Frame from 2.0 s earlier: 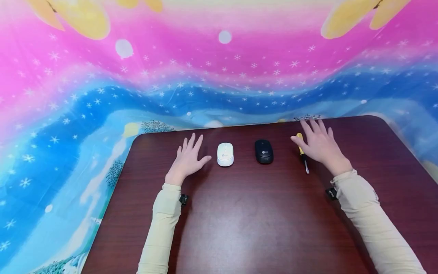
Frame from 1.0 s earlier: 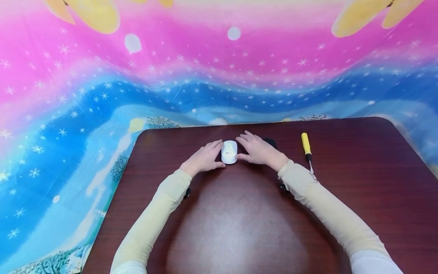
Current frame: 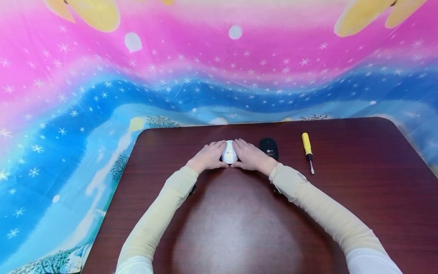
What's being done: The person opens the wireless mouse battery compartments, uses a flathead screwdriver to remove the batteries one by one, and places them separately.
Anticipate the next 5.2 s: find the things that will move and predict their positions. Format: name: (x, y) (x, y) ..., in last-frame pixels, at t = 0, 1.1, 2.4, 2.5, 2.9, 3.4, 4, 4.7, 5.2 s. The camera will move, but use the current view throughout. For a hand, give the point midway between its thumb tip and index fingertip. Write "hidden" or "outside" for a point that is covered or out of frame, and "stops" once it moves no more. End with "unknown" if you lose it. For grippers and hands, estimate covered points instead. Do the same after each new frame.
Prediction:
white wireless mouse: (230, 152) (231, 149) (236, 150) (235, 151) (233, 148) (230, 146) (228, 146) (227, 146) (223, 146)
white battery cover: hidden (231, 142) (236, 134) (238, 131) (246, 131) (242, 144) (240, 153) stops
black and gold battery: hidden hidden (240, 148) (240, 147) (236, 143) (233, 141) (231, 140) (229, 140) (225, 140)
left hand: (230, 153) (232, 149) (235, 144) (235, 144) (231, 142) (228, 141) (226, 141) (225, 141) (220, 141)
right hand: (234, 153) (237, 143) (240, 136) (242, 134) (249, 130) (243, 144) (242, 152) (245, 149) (267, 134)

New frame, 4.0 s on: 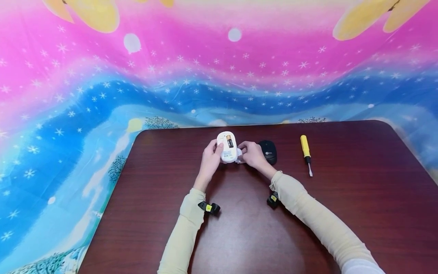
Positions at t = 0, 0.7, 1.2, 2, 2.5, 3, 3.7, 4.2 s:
yellow-handled screwdriver: (307, 155) (307, 155) (307, 155) (307, 155) (309, 155) (310, 154) (305, 140) (304, 123)
right hand: (241, 154) (244, 151) (266, 136) (306, 133) (309, 137) (308, 147) (308, 128) (311, 115)

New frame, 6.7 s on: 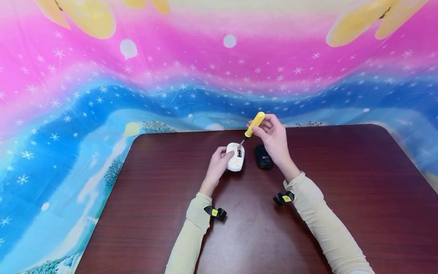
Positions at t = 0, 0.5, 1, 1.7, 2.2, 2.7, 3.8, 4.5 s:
yellow-handled screwdriver: (250, 131) (246, 131) (258, 125) (268, 123) (281, 127) (288, 133) (298, 147) (300, 159)
right hand: (256, 122) (248, 124) (264, 114) (278, 112) (290, 117) (296, 122) (304, 136) (302, 148)

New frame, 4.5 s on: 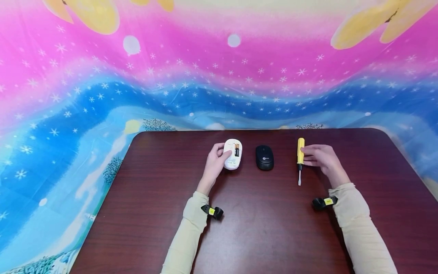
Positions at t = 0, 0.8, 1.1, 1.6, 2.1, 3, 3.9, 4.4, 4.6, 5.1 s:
right hand: (303, 150) (304, 152) (303, 153) (294, 139) (270, 134) (241, 144) (241, 147) (243, 148) (240, 145) (235, 144)

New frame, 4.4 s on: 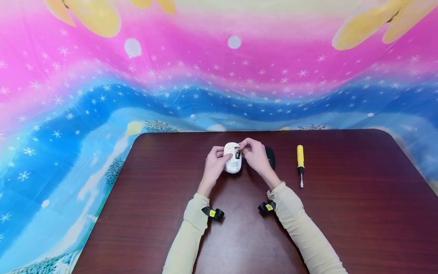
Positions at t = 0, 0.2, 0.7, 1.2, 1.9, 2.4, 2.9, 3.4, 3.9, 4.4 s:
white wireless mouse: (233, 158) (232, 157) (231, 156) (230, 156) (228, 156) (224, 157) (221, 159) (220, 161) stops
black and gold battery: (237, 153) (236, 151) (234, 150) (234, 149) (245, 146) (248, 148) (245, 152) (243, 156) (242, 160) (241, 162)
left hand: (232, 152) (231, 151) (229, 150) (229, 150) (227, 150) (223, 151) (221, 153) (219, 155) stops
right hand: (244, 149) (242, 147) (236, 145) (235, 146) (247, 137) (249, 141) (247, 147) (244, 153) (243, 157) (242, 159)

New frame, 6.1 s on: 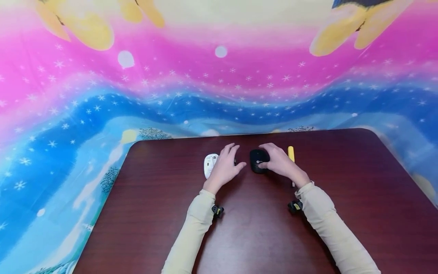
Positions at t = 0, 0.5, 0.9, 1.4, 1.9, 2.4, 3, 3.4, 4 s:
black wireless mouse: (259, 161) (261, 161) (261, 160) (262, 160) (262, 160) (263, 156) stops
left hand: (244, 154) (256, 159) (258, 161) (259, 161) (258, 162) (258, 157) (259, 146) stops
right hand: (261, 155) (266, 160) (266, 162) (265, 162) (264, 162) (263, 157) (265, 146) (262, 146) (261, 148)

